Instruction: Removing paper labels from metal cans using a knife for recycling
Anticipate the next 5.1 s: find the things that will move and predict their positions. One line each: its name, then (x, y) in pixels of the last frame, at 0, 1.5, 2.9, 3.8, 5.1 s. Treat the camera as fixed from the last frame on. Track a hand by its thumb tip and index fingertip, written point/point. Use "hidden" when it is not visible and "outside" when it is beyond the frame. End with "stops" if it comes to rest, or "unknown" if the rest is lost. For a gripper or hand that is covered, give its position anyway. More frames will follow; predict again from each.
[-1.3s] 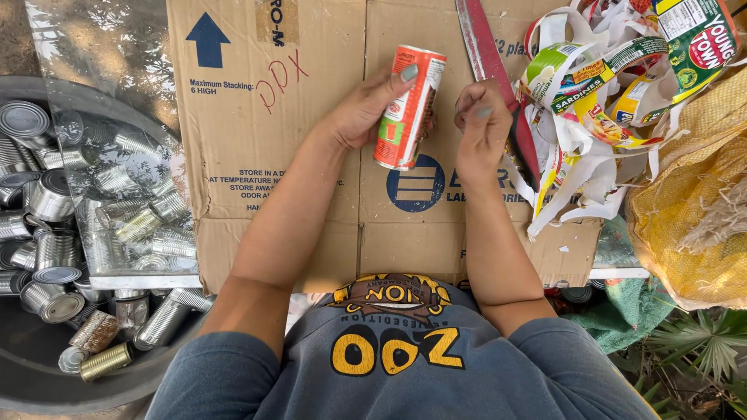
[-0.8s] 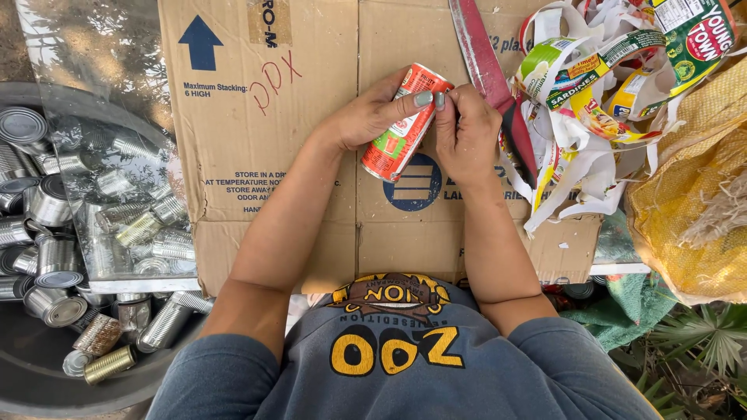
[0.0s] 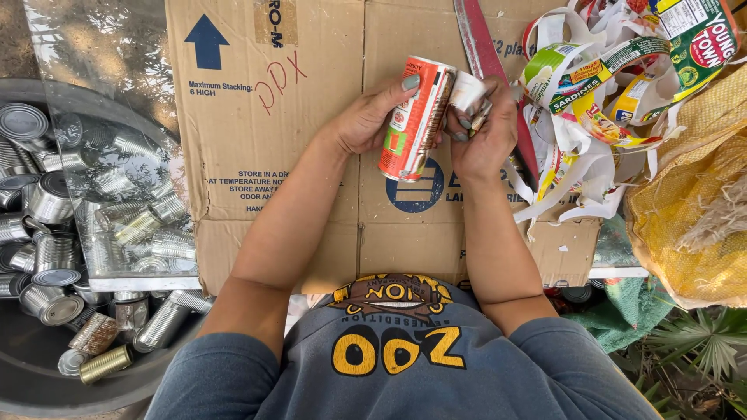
tall ribbed metal can: (416, 119) (388, 67) (381, 59) (384, 58) (388, 62)
orange paper can label with white stained back: (412, 120) (385, 69) (381, 60) (384, 60) (387, 63)
small torn label scrap: (468, 93) (441, 117) (448, 123) stops
left hand: (411, 87)/(435, 99) (377, 56)/(389, 30) (406, 66)/(376, 17) stops
right hand: (514, 91)/(479, 95) (405, 129)/(427, 89) (428, 112)/(425, 95) (431, 110)/(427, 105) (428, 107)/(427, 107)

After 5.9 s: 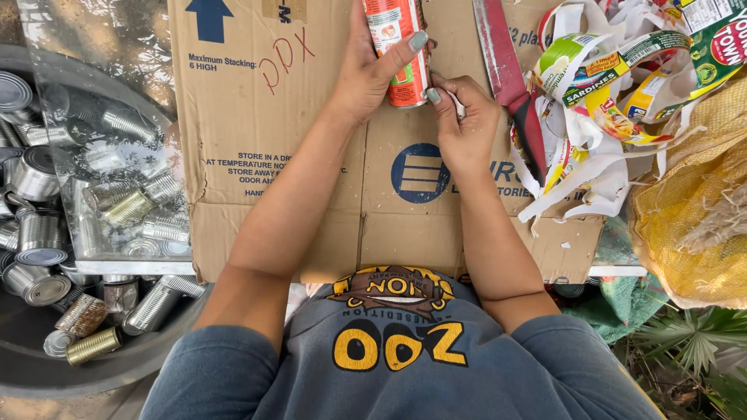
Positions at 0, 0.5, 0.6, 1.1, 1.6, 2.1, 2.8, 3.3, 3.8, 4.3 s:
small torn label scrap: (456, 105) (457, 101) (459, 102) (456, 103) (458, 96) (456, 103) (457, 118) (442, 115) (439, 118) (452, 119)
left hand: (418, 47)/outside (415, 44)/outside (415, 45)/outside (421, 51)/outside (423, 52)/outside (422, 53)/outside (396, 42)/(403, 8) (417, 66)/(409, 18) (410, 50)/(395, 14) (411, 51)/(396, 14)
right hand: (435, 95)/(432, 83) (431, 93)/(437, 77) (433, 94)/(440, 82) (441, 96)/(445, 84) (441, 92)/(442, 89) (438, 92)/(444, 84) (466, 81)/(462, 76) (400, 111)/(438, 76) (403, 110)/(435, 89) (407, 117)/(443, 93)

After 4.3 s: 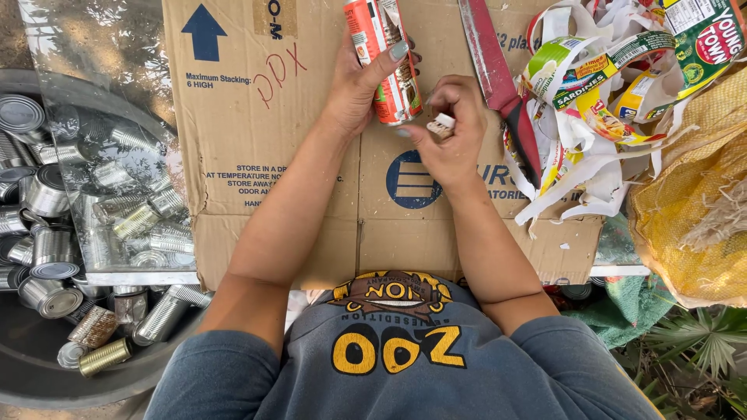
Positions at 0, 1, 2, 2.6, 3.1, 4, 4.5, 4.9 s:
tall ribbed metal can: (383, 60) (391, 61) (401, 71) (404, 76) (408, 86) (409, 86) (404, 83) (412, 76)
orange paper can label with white stained back: (381, 61) (430, 55) (421, 68) (454, 67) (451, 72) (460, 83) stops
left hand: (400, 59)/(385, 23) (387, 57)/(398, 29) (413, 75)/(409, 35) (408, 74)/(414, 32) (418, 100)/(415, 34) (403, 94)/(420, 42) (417, 101)/(412, 29) (418, 98)/(413, 28)
right hand: (396, 124)/(432, 99) (444, 94)/(441, 101) (404, 119)/(435, 77) (448, 94)/(451, 70) (454, 101)/(457, 72) (458, 98)/(457, 70) (432, 108)/(451, 77) (415, 116)/(454, 77)

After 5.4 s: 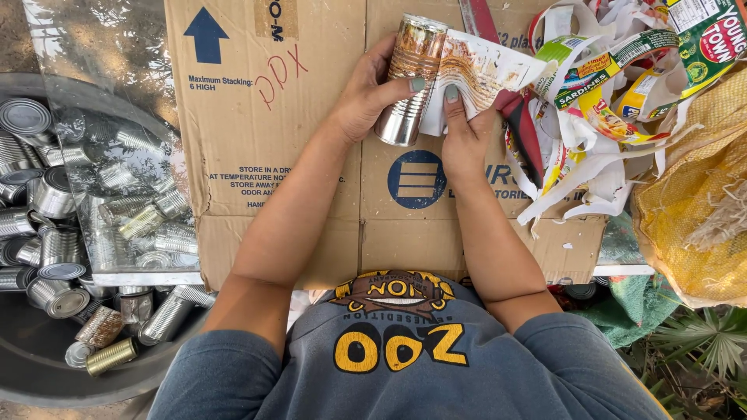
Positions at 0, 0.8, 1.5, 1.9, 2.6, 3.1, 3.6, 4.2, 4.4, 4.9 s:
tall ribbed metal can: (411, 81) (415, 92) (413, 88) (416, 81) (410, 79) (422, 97) (418, 101) (417, 105) (413, 109) (418, 112)
orange paper can label with white stained back: (476, 79) (480, 89) (475, 91) (472, 85) (463, 81) (477, 85) (474, 90) (470, 97) stops
left hand: (415, 92)/(421, 47) (429, 113)/(428, 45) (407, 95)/(422, 35) (415, 96)/(417, 36) (410, 91)/(414, 37) (427, 117)/(429, 53) (415, 119)/(428, 60) (415, 124)/(428, 58) (413, 127)/(427, 58) (419, 118)/(433, 61)
right hand: (453, 99)/(459, 77) (451, 97)/(461, 72) (439, 100)/(463, 70) (463, 95)/(480, 62) (449, 93)/(463, 70) (450, 96)/(466, 70) (449, 97)/(459, 73) (451, 102)/(463, 69) (447, 98)/(450, 81) (466, 104)/(468, 82)

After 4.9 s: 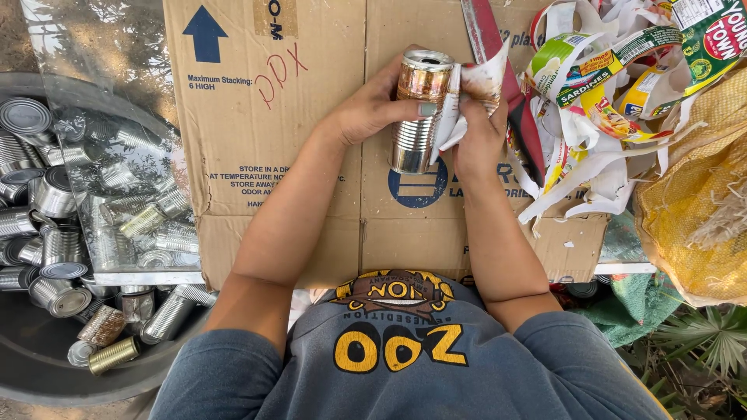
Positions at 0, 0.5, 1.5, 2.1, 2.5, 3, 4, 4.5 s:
tall ribbed metal can: (420, 111) (422, 118) (422, 123) stops
orange paper can label with white stained back: (473, 93) (474, 104) (476, 111) (481, 106) (474, 109) (477, 112) (478, 113) (467, 118)
left hand: (421, 117)/(435, 59) (422, 124)/(437, 77) (416, 135)/(439, 70) (413, 132)/(440, 71) (432, 126)/(446, 86) (421, 127)/(442, 77) (431, 135)/(438, 88) (428, 135)/(441, 87)
right hand: (469, 103)/(471, 80) (464, 93)/(459, 82) (471, 102)/(478, 86) (479, 98)/(483, 81) (461, 98)/(462, 90) (466, 99)/(465, 93) (458, 103)/(466, 100) (461, 103)/(458, 94)

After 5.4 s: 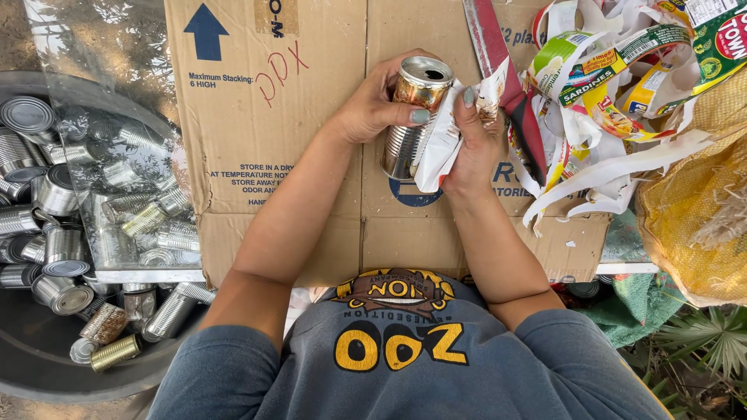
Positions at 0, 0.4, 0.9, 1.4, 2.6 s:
tall ribbed metal can: (413, 117) (413, 115) (409, 112) (402, 103) (388, 76)
orange paper can label with white stained back: (455, 123) (458, 122) (461, 113) (462, 111) (462, 105)
left hand: (424, 125)/(439, 78) (423, 124)/(439, 77) (419, 116)/(431, 73) (406, 100)/(421, 53) (391, 77)/(389, 28)
right hand: (467, 100)/(461, 87) (470, 101)/(472, 80) (443, 105)/(447, 82) (456, 104)/(466, 79) (428, 125)/(445, 91)

